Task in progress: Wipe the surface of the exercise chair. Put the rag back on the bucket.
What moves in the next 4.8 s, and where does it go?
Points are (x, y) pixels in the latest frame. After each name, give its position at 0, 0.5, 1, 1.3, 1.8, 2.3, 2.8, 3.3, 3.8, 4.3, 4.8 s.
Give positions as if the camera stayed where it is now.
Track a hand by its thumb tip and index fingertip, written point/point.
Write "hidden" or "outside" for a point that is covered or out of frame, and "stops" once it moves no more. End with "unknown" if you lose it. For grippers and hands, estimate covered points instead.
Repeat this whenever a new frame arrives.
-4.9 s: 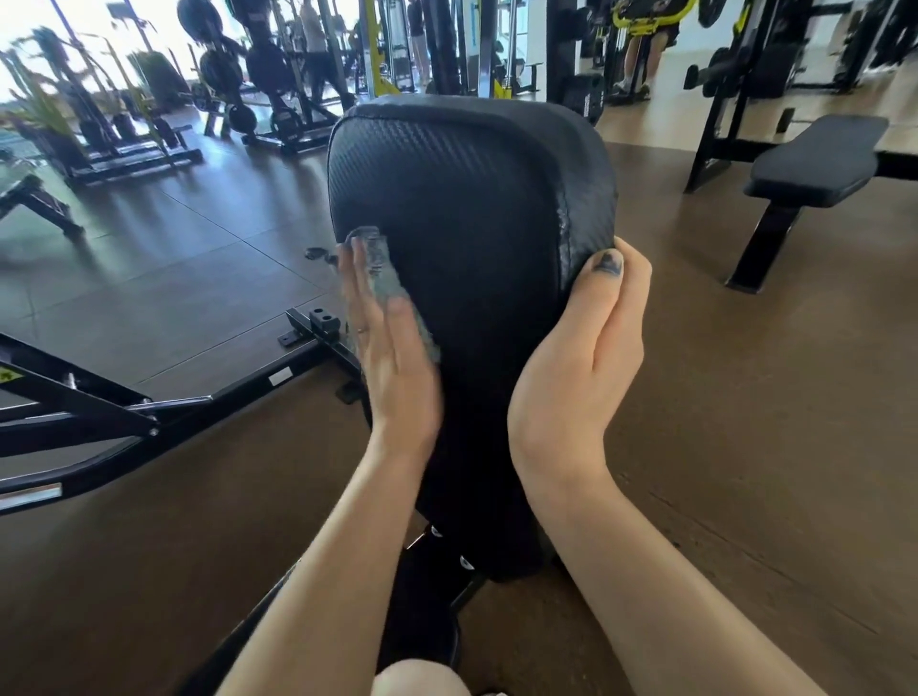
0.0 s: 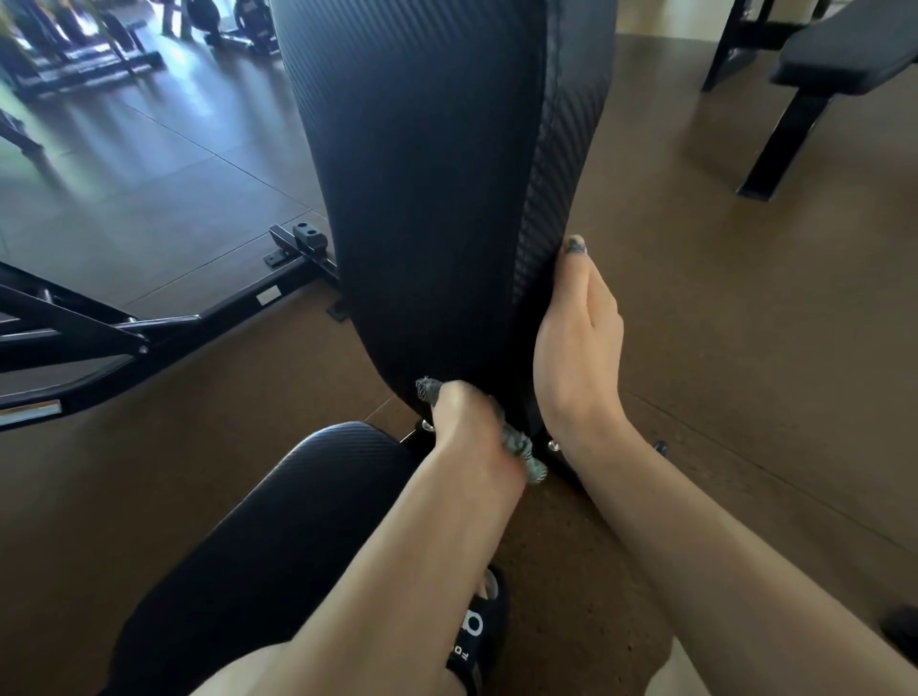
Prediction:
gray-green woven rag: hidden hidden (360, 319) (365, 363) (526, 481) (713, 456) outside hidden hidden hidden hidden
right hand: (576, 245)/(544, 302) (574, 237)/(546, 299) (575, 250)/(529, 290) (573, 255)/(529, 292) (571, 256)/(524, 298) (760, 394)/(722, 368) outside unknown

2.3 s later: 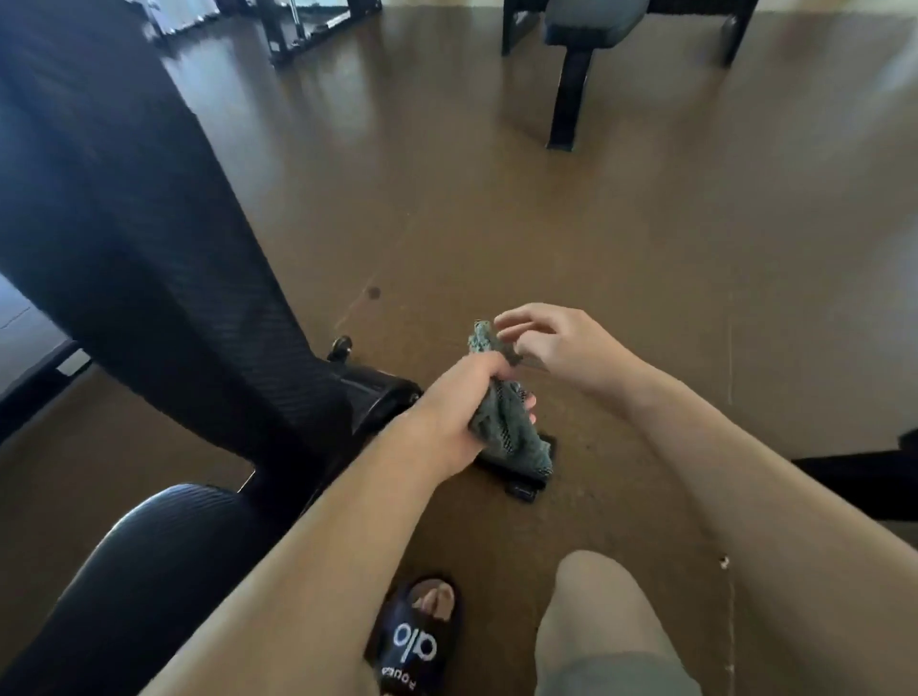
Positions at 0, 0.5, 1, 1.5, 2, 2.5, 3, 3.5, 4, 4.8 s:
gray-green woven rag: (505, 409) (712, 382) hidden hidden hidden outside hidden hidden hidden hidden
left hand: (505, 383)/(515, 383) (746, 351)/(760, 381) unknown
right hand: (522, 344)/(492, 329) (747, 353)/(725, 346) unknown

